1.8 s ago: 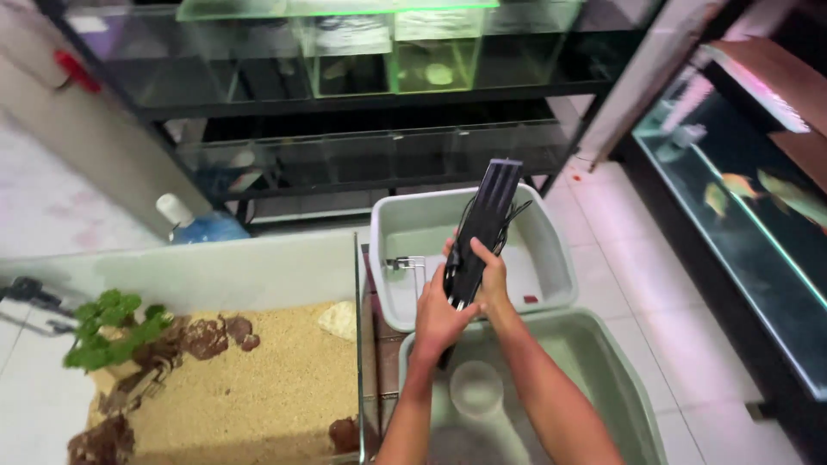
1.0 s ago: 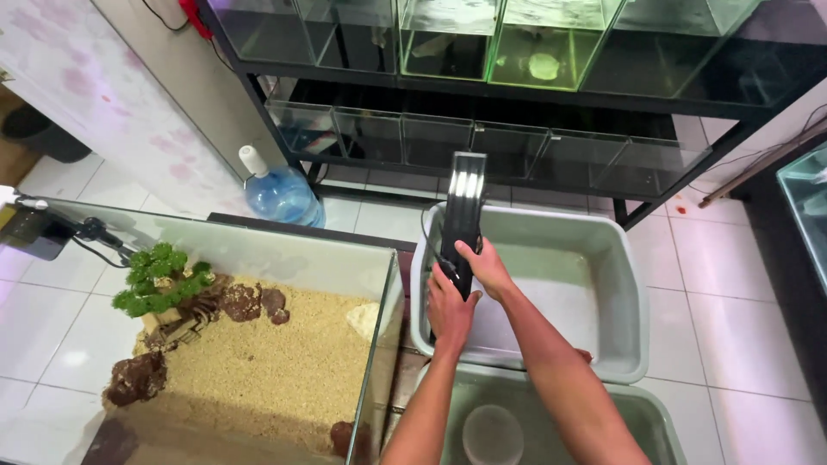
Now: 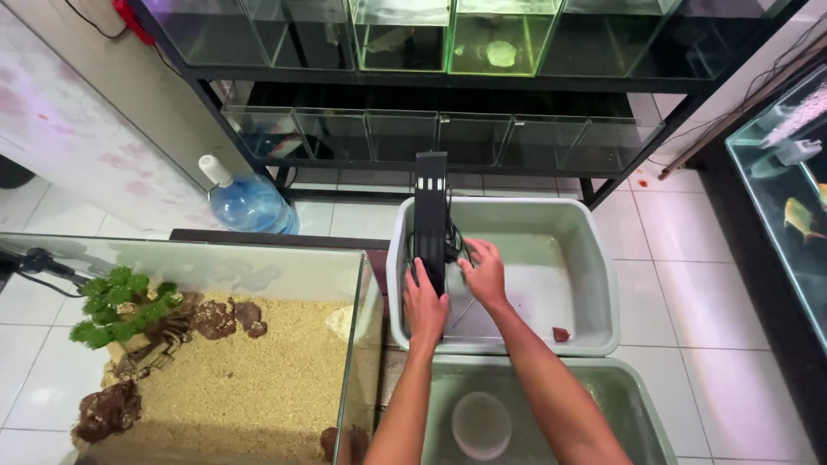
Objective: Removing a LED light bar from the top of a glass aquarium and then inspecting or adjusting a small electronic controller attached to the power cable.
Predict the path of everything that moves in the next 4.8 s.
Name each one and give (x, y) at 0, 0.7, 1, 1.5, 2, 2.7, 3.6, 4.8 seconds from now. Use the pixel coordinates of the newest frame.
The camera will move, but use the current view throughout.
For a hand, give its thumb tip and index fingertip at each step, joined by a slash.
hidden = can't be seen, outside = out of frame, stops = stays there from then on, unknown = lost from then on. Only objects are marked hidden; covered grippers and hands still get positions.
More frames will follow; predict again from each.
black LED light bar with cord: (430, 225) (425, 224) (425, 224) (424, 223) (425, 224) (425, 220) (459, 227) (459, 227)
thin metal light bracket: (460, 310) (459, 293) (475, 288) (455, 278) (458, 283) (448, 282) hidden hidden
left hand: (447, 298)/(416, 259) (443, 299)/(413, 255) (442, 299)/(414, 257) (441, 299)/(412, 257) (438, 301)/(414, 257) (442, 296)/(416, 256) outside outside
right hand: (459, 259)/(465, 236) (466, 264)/(460, 240) (484, 282)/(476, 258) (457, 251)/(447, 248) (456, 268)/(467, 251) (445, 271)/(460, 256) (431, 462)/(431, 421) outside

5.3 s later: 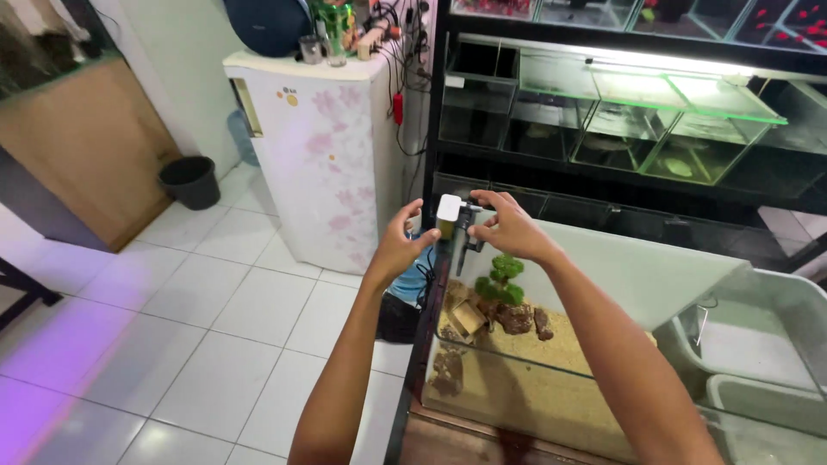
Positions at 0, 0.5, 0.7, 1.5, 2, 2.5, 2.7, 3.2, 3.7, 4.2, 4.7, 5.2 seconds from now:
dark hang-on filter housing with cord: (446, 226) (449, 230) (449, 232) (447, 204) (439, 227) (467, 408) outside outside outside outside outside outside
white filter lid: (448, 207) (453, 211) (454, 213) (449, 175) (440, 189) (473, 398) outside outside outside (516, 459) (552, 459) outside
yellow filter sponge: (445, 229) (445, 219) (445, 214) (445, 196) (431, 216) (463, 414) outside outside outside outside hidden hidden
U-shaped filter tube with white end: (470, 209) (471, 210) (471, 211) (474, 177) (483, 192) (521, 369) (532, 456) outside outside (529, 439) (561, 445) hidden
dark branched intake pipe: (461, 256) (464, 249) (466, 246) (472, 232) (475, 271) (519, 448) outside outside outside outside outside outside
round black skimmer cap: hidden hidden hidden hidden (504, 242) (527, 379) (536, 431) outside outside (560, 464) outside outside
left hand: (440, 235)/(422, 203) (463, 235)/(452, 202) (463, 238)/(455, 202) (462, 202)/(454, 169) (454, 217)/(445, 166) (507, 414)/(482, 364) outside/(491, 435) outside outside outside/(509, 428) outside/(538, 419) outside/(563, 426)
right hand: (472, 232)/(471, 193) (463, 235)/(467, 203) (461, 235)/(467, 205) (463, 199)/(466, 159) (479, 229)/(488, 174) (526, 420)/(541, 343) outside/(550, 431) outside outside outside/(540, 439) outside/(574, 434) outside/(551, 440)

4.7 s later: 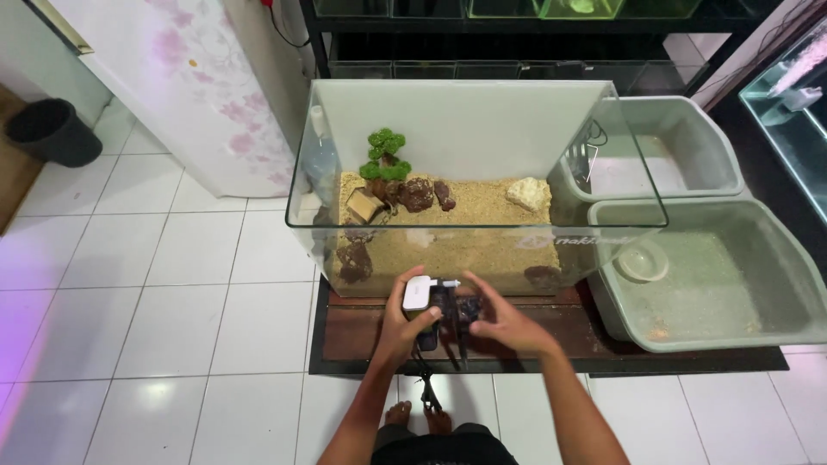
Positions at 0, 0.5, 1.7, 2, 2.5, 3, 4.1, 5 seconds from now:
white filter lid: (416, 293) (427, 295) (458, 337) (459, 327) stops
yellow filter sponge: hidden hidden (409, 314) (406, 319) (412, 318) (422, 325) (492, 316) hidden
U-shaped filter tube with white end: (445, 284) hidden (434, 303) (432, 306) (434, 304) hidden (432, 296) (420, 293)
dark branched intake pipe: (460, 336) (461, 345) (439, 344) (437, 342) hidden hidden hidden hidden
round black skimmer cap: (469, 310) (480, 329) (461, 336) (458, 336) (461, 331) hidden (455, 321) hidden
left hand: (443, 311)/(425, 269) (452, 321)/(446, 268) (429, 341)/(430, 276) (428, 350)/(426, 282) (433, 351)/(429, 283) (442, 344)/(437, 294) (430, 338)/(423, 277) (436, 326)/(424, 271)
right hand: (461, 336)/(461, 274) (446, 300)/(422, 279) (468, 335)/(460, 321) (468, 326)/(463, 315) (455, 302)/(453, 297) (426, 320)/(432, 315) (477, 307)/(475, 298) (426, 301)/(429, 286)

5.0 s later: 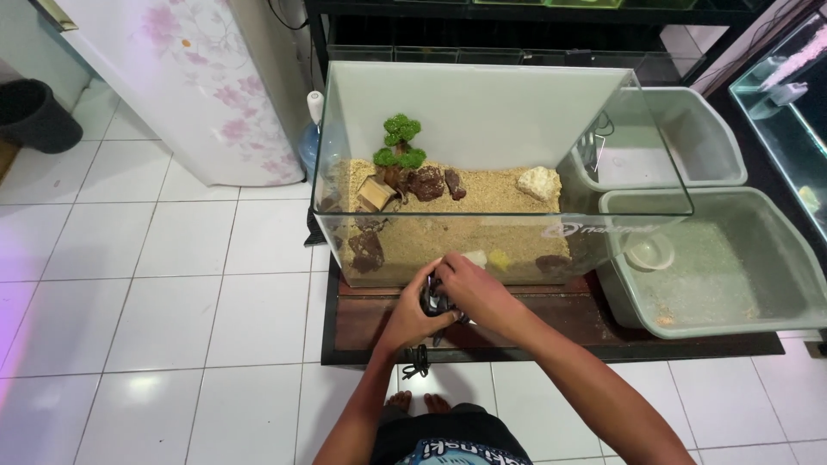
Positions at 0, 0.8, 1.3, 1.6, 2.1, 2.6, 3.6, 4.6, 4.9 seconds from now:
dark hang-on filter housing with cord: (435, 302) (424, 298) (401, 313) (403, 309) (411, 312) (428, 321) (412, 285) (406, 303) (427, 296)
U-shaped filter tube with white end: (437, 284) (431, 276) (443, 258) (443, 267) (456, 287) (468, 288) (469, 269) (450, 271) (453, 276)
dark branched intake pipe: hidden hidden (448, 307) (446, 316) (466, 350) (475, 360) (472, 327) (454, 323) (462, 322)
round black skimmer cap: hidden hidden (468, 296) (468, 305) (490, 329) (503, 333) (499, 311) (475, 313) (479, 308)
left hand: (456, 317)/(441, 261) (442, 318)/(425, 272) (406, 298)/(381, 293) (401, 291)/(377, 296) (407, 297)/(396, 294) (423, 331)/(434, 308) (374, 295)/(362, 270) (391, 323)/(379, 301) (404, 318)/(392, 294)
right hand: (441, 292)/(444, 277) (433, 277)/(433, 267) (445, 268)/(442, 254) (445, 278)/(441, 264) (460, 296)/(458, 287) (469, 296)/(462, 280) (472, 279)/(467, 261) (446, 277)/(440, 269) (448, 282)/(440, 275)

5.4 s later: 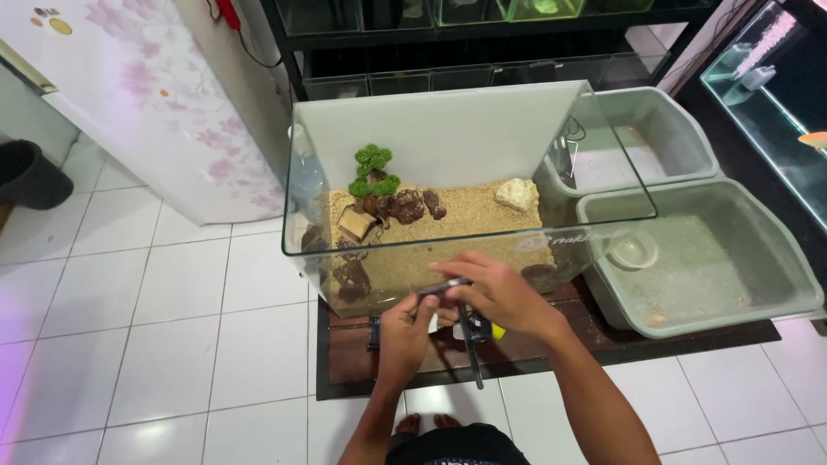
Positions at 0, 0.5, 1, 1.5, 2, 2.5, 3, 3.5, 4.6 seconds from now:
U-shaped filter tube with white end: (441, 287) (396, 275) (393, 291) (385, 303) (410, 255) (427, 277) (425, 272) (433, 285) (419, 311)
dark branched intake pipe: (470, 346) (454, 322) (457, 348) (451, 342) (454, 323) (455, 320) (449, 328) (462, 340) (480, 391)
round black skimmer cap: (458, 304) (454, 285) (442, 286) (452, 305) (461, 290) (478, 281) (520, 317) (510, 317) (520, 329)
left hand: (435, 298)/(447, 297) (388, 290)/(407, 283) (393, 282)/(405, 247) (383, 261)/(418, 286) (451, 307)/(454, 292) (456, 317)/(460, 302) (454, 319)/(451, 302) (464, 328)/(460, 311) (437, 279)/(458, 311)
right hand: (447, 289)/(430, 264) (451, 317)/(448, 314) (445, 334)/(445, 336) (444, 341)/(449, 346) (467, 306)/(456, 298) (470, 298)/(469, 286) (518, 328)/(528, 324) (506, 320)/(519, 322) (466, 365)/(455, 370)

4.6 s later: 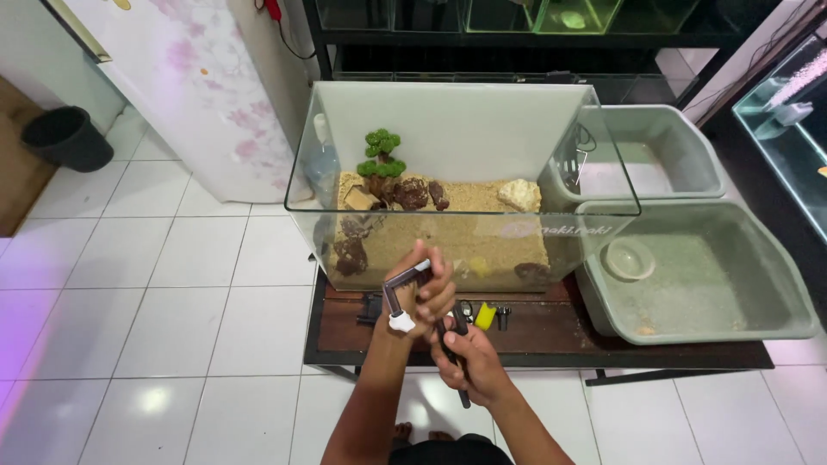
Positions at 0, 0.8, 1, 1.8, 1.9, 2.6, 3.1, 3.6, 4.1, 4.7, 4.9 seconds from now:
U-shaped filter tube with white end: (406, 276) (385, 289) (380, 306) (361, 288) (379, 309) (429, 337) (426, 335) (413, 327) (416, 343) (437, 330) (436, 333)
dark branched intake pipe: (452, 355) (449, 337) (448, 358) (468, 341) (477, 328) (454, 298) (446, 290) (438, 304) (443, 316) (443, 302) (448, 305)
left hand: (423, 245)/(437, 274) (394, 244)/(402, 283) (391, 259)/(392, 302) (363, 254)/(371, 280) (391, 277)/(391, 297) (448, 292)/(448, 295) (442, 284)/(438, 292) (439, 295)/(436, 280) (441, 310)/(447, 290) (452, 289)/(452, 295) (451, 295)/(453, 298)
right hand: (445, 335)/(435, 341) (431, 335)/(445, 357) (436, 338)/(433, 364) (469, 319)/(452, 322) (476, 305)/(461, 303) (452, 299)/(444, 286) (453, 301)/(444, 295) (443, 319)/(450, 338) (456, 324)/(456, 346) (457, 312)/(443, 286) (464, 311)/(455, 332)

